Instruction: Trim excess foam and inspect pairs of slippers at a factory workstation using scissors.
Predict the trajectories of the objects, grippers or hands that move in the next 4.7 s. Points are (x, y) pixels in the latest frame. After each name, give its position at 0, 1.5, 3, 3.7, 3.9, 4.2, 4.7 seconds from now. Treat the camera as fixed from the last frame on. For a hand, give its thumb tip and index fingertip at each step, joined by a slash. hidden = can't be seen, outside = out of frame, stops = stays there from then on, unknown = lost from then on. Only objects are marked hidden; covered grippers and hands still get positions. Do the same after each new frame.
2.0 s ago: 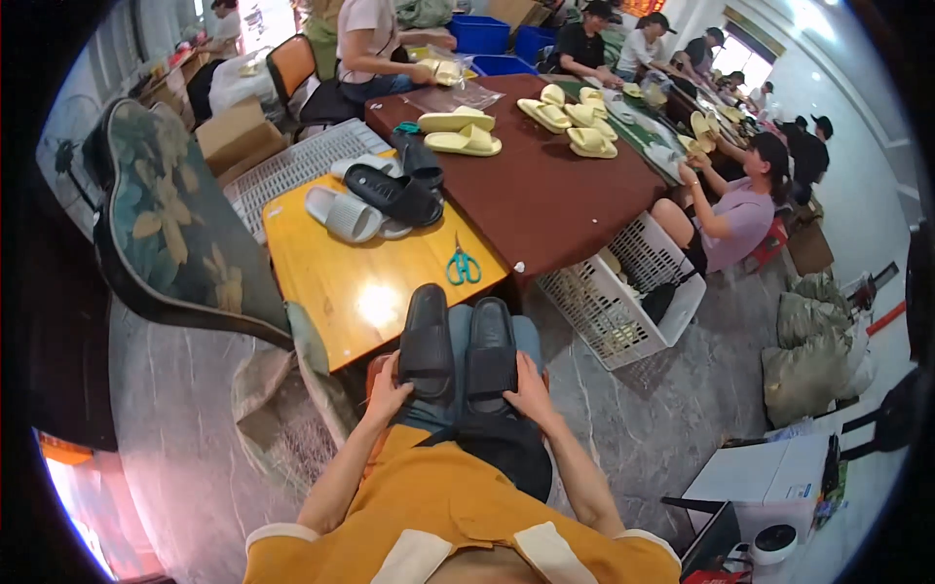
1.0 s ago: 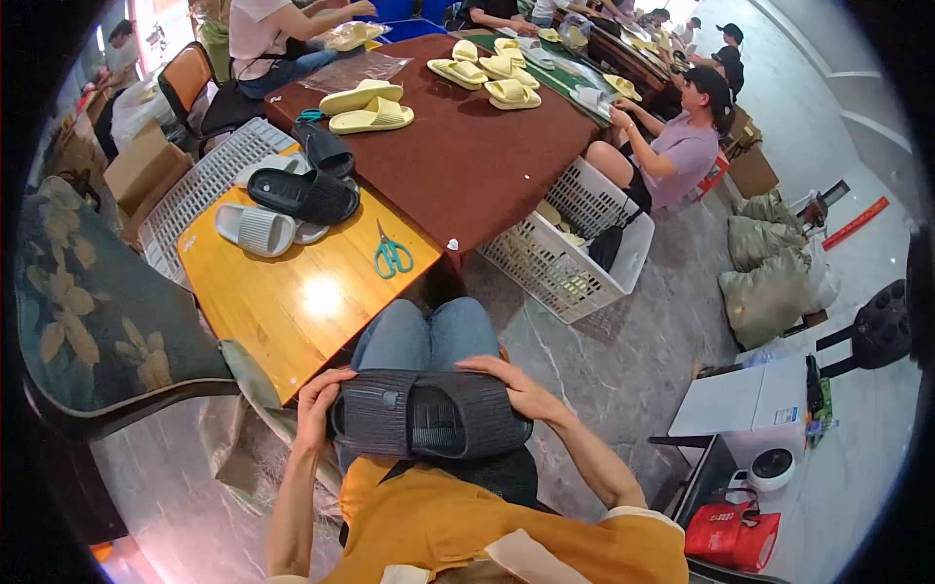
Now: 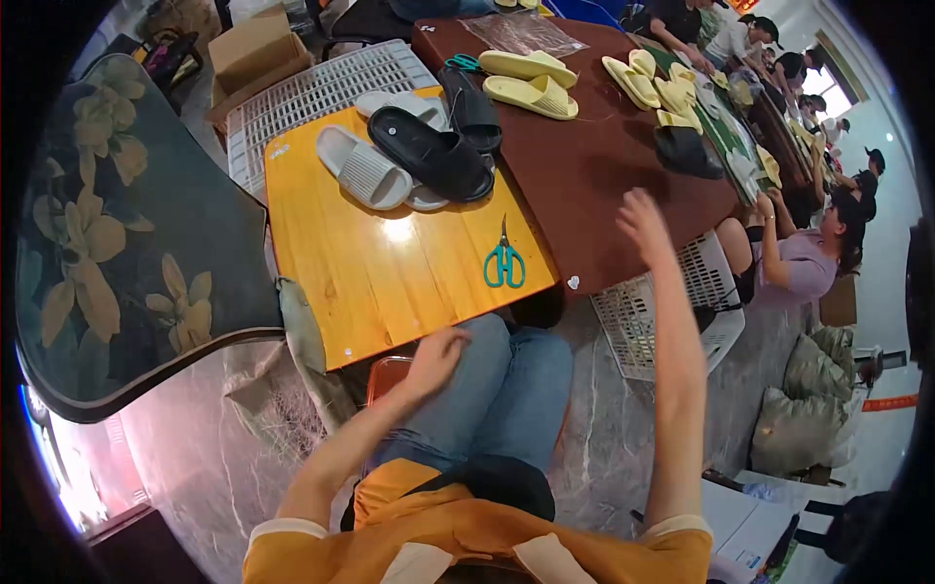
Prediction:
black slipper: (431, 153) (440, 426) (435, 373) (435, 373) (435, 373) (435, 373) (440, 383)
black slipper: (470, 109) (519, 419) (513, 411) stops
teal-handled scissors: (504, 258) (525, 390) (545, 397) (519, 327) (491, 285) (467, 278) (467, 278)
left hand: (456, 337)/(461, 331) (434, 408)/(442, 393) (494, 353)/(489, 352) (496, 373)/(495, 371) (504, 391)/(502, 389) (496, 390)/(497, 385) (302, 418)/(293, 404)
right hand: (632, 199)/(629, 193) (518, 392)/(526, 357) (540, 418)/(554, 387) (519, 341)/(526, 315) (487, 299)/(496, 281) (465, 325)/(459, 307) (462, 362)/(455, 353)

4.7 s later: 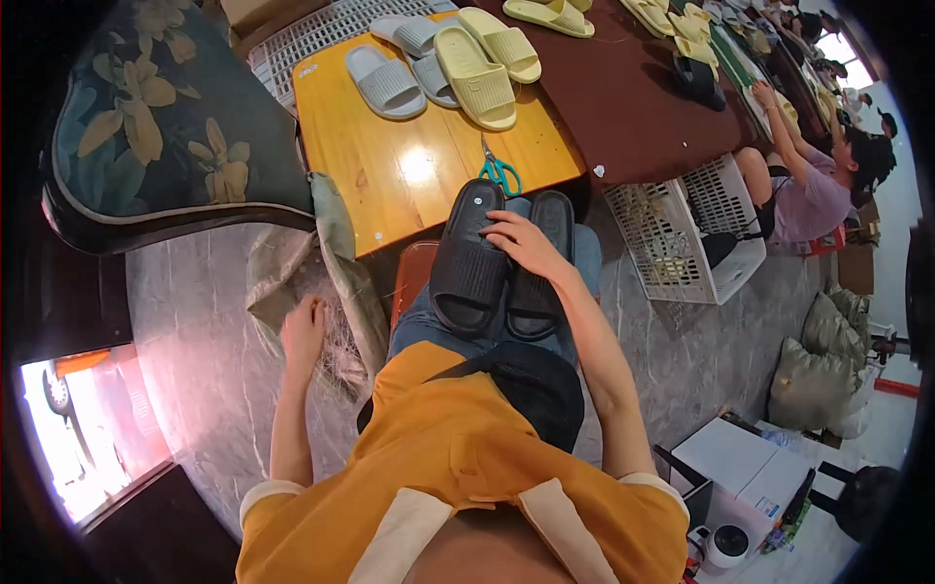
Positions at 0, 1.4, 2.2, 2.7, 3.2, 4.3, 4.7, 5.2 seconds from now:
black slipper: (470, 257) (478, 262) (487, 263) (485, 266) (502, 249) (493, 274) (466, 260) (491, 334)
black slipper: (539, 277) (539, 277) (539, 277) (539, 277) (539, 277) (550, 276) (612, 260) (574, 353)
left hand: (327, 309)/(318, 296) (520, 301)/(531, 280) (520, 298)/(532, 278) (519, 299)/(533, 278) (519, 299)/(533, 279) (468, 318)/(453, 253) (408, 280)/(422, 247) (431, 302)/(470, 290)
right hand: (492, 241)/(484, 234) (500, 231)/(501, 228) (508, 224)/(510, 221) (504, 217)/(507, 217) (605, 178)/(605, 181) (551, 322)/(577, 270) (634, 310)/(648, 280) (606, 329)/(584, 302)

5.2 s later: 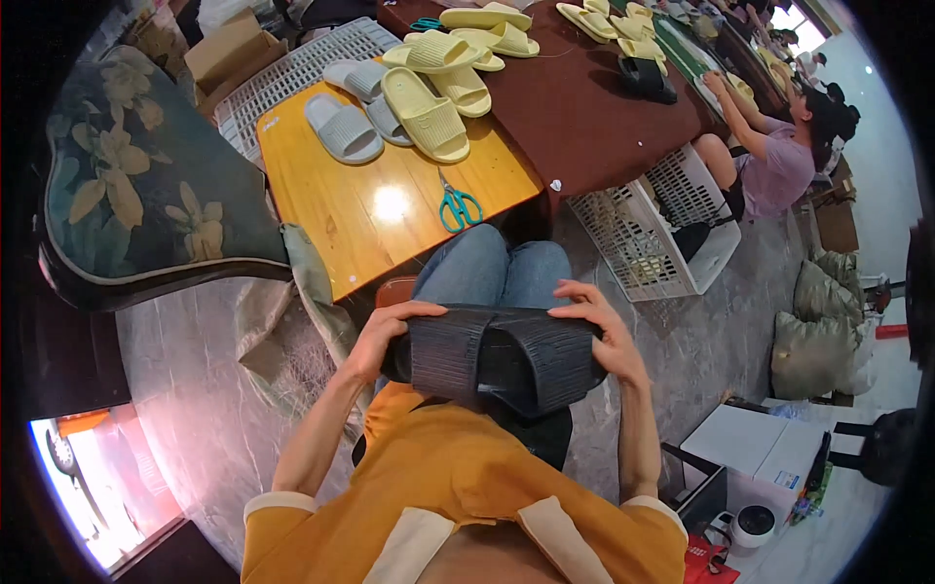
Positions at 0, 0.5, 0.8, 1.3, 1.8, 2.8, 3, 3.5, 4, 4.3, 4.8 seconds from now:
black slipper: (456, 353) (561, 209) (533, 232) (602, 1) stops
black slipper: (538, 361) (608, 273) (577, 271) (621, 13) stops
teal-handled scissors: (456, 204) (456, 204) (456, 204) (456, 204) (469, 204) (504, 283) (498, 278) (514, 293) (506, 289) (478, 226) (447, 197)
pale yellow slipper: (425, 115) (425, 115) (426, 112) (425, 114) (390, 157) (409, 323) stops
pale yellow slipper: (460, 86) (460, 86) (460, 86) (460, 86) (460, 86) (491, 328) stops
left hand: (405, 333)/(440, 316) (436, 209)/(448, 211) (435, 142)/(431, 116) (454, 129)/(443, 100) (421, 150)/(402, 141) (430, 308)/(437, 299) (439, 300)/(443, 276) (444, 276)/(447, 277) (442, 277)/(444, 277) (445, 284)/(447, 282) (406, 264)/(419, 265)
right hand: (577, 335)/(551, 312) (638, 298)/(630, 265) (617, 276)/(606, 265) (512, 167)/(508, 161) (477, 219)/(475, 201) (501, 301)/(509, 259) (491, 299)/(502, 257) (529, 319)/(522, 273) (516, 302)/(507, 269) (478, 235)/(489, 220) (461, 268)/(463, 260)

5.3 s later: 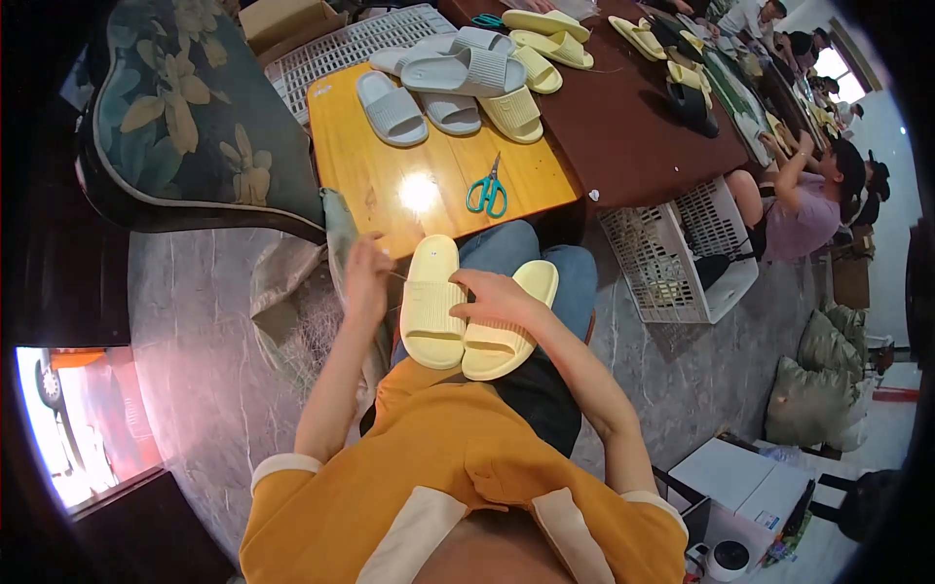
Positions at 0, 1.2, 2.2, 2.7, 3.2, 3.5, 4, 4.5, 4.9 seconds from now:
pale yellow slipper: (434, 302) (483, 278) (473, 278) (480, 273) (483, 274) (486, 275) (483, 275) (479, 276) (472, 318)
pale yellow slipper: (508, 324) (539, 296) (538, 305) (538, 305) (538, 305) (538, 305) (538, 298) (582, 286) (567, 347)
left hand: (365, 242)/(376, 239) (521, 280)/(523, 259) (526, 289)/(525, 276) (526, 290)/(524, 275) (521, 293)/(521, 278) (522, 293)/(524, 278) (506, 295)/(495, 249) (437, 282)/(442, 261) (424, 287)/(440, 279)
right hand: (454, 313)/(453, 284) (540, 274)/(535, 261) (505, 243)/(507, 239) (512, 226)/(518, 222) (606, 196)/(610, 198) (599, 202)/(601, 196) (529, 338)/(549, 280) (605, 322)/(615, 299) (620, 343)/(605, 322)

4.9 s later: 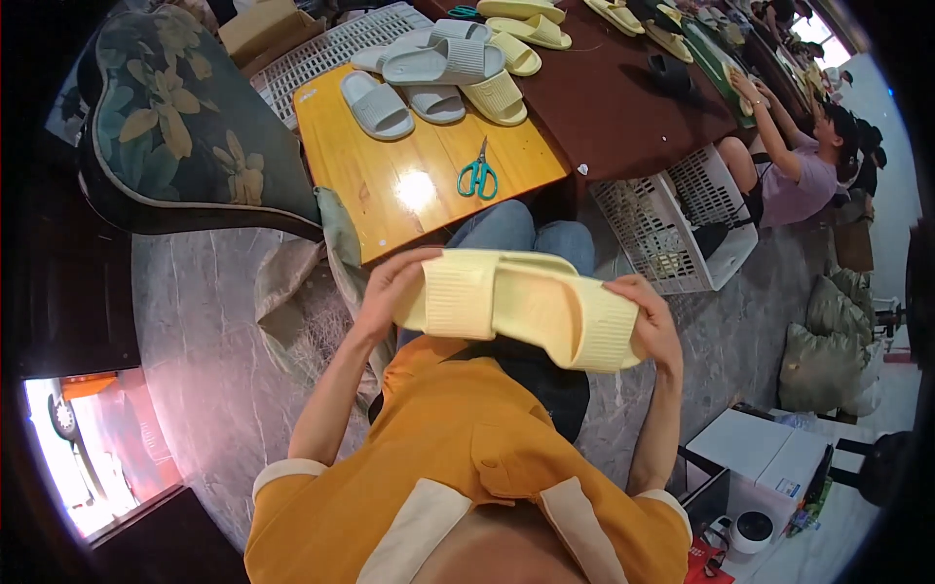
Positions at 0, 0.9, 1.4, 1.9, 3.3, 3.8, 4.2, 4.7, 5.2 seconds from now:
teal-handled scissors: (478, 172) (478, 172) (478, 172) (483, 174) (464, 204) (517, 271) (564, 285) (613, 280) (545, 252)
pale yellow slipper: (470, 293) (565, 196) (659, 27) stops
pale yellow slipper: (570, 317) (601, 225) (672, 37) stops
pale yellow slipper: (494, 95) (494, 95) (494, 95) (494, 95) (440, 146) (463, 192) (463, 192) (485, 196) (453, 231)
pale yellow slipper: (514, 53) (514, 53) (514, 53) (514, 53) (514, 53) (514, 53) (514, 156) (531, 183) (507, 272)
light grey slipper: (377, 107) (377, 107) (376, 96) (375, 99) (372, 188) (378, 232) stops
light grey slipper: (435, 101) (435, 101) (435, 101) (442, 96) (427, 195) (423, 222) stops
light grey slipper: (374, 60) (374, 60) (374, 60) (374, 60) (386, 127) (386, 152) (394, 166) stops
light grey slipper: (443, 63) (443, 63) (443, 63) (443, 63) (422, 85) (429, 130) stops
light grey slipper: (453, 32) (453, 32) (453, 32) (453, 32) (435, 65) (451, 93) stops
left hand: (419, 266)/(436, 257) (429, 213)/(437, 212) (407, 127)/(403, 118) (438, 113)/(408, 73) (396, 170)/(409, 148) (393, 180)/(399, 168) (507, 172)/(498, 136) (523, 163)/(516, 163) (500, 213)/(493, 207)
right hand: (621, 308)/(604, 287) (633, 203)/(620, 197) (508, 160)/(509, 159) (479, 180)/(495, 169) (462, 200)/(458, 196) (516, 269)/(509, 245) (549, 277)/(554, 251) (603, 274)/(614, 248) (527, 261)/(543, 233)

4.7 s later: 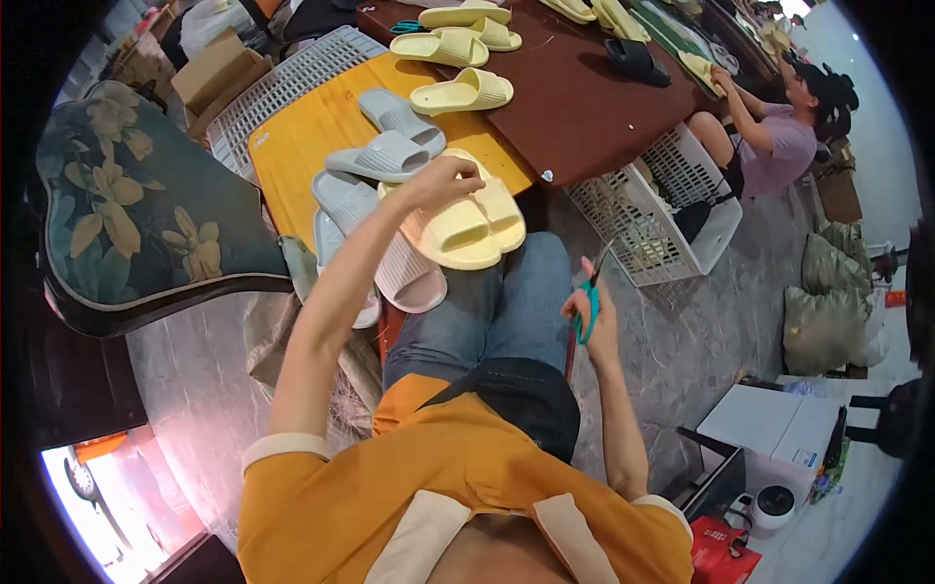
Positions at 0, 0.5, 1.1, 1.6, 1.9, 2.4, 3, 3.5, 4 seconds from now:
teal-handled scissors: (587, 299) (511, 280) (508, 303) (507, 271) (469, 235) (457, 231) (452, 220) (436, 212) (428, 209)
pale yellow slipper: (446, 228) (416, 271) (421, 268) (421, 283) stops
pale yellow slipper: (492, 204) (478, 303) (480, 304) (477, 318) stops
left hand: (480, 187)/(474, 187) (461, 245)/(453, 240) (467, 243)/(466, 241) (473, 280)/(478, 286) (430, 379)/(436, 390) (421, 225)/(417, 215) (417, 235)/(423, 222) stops
right hand: (577, 291)/(587, 261) (497, 288)/(510, 257) (510, 313)/(518, 286) (502, 275)/(513, 248) (472, 243)/(477, 210) (473, 238)/(467, 210) (469, 226)/(458, 199) (453, 216)/(434, 201) (452, 215)/(430, 200)

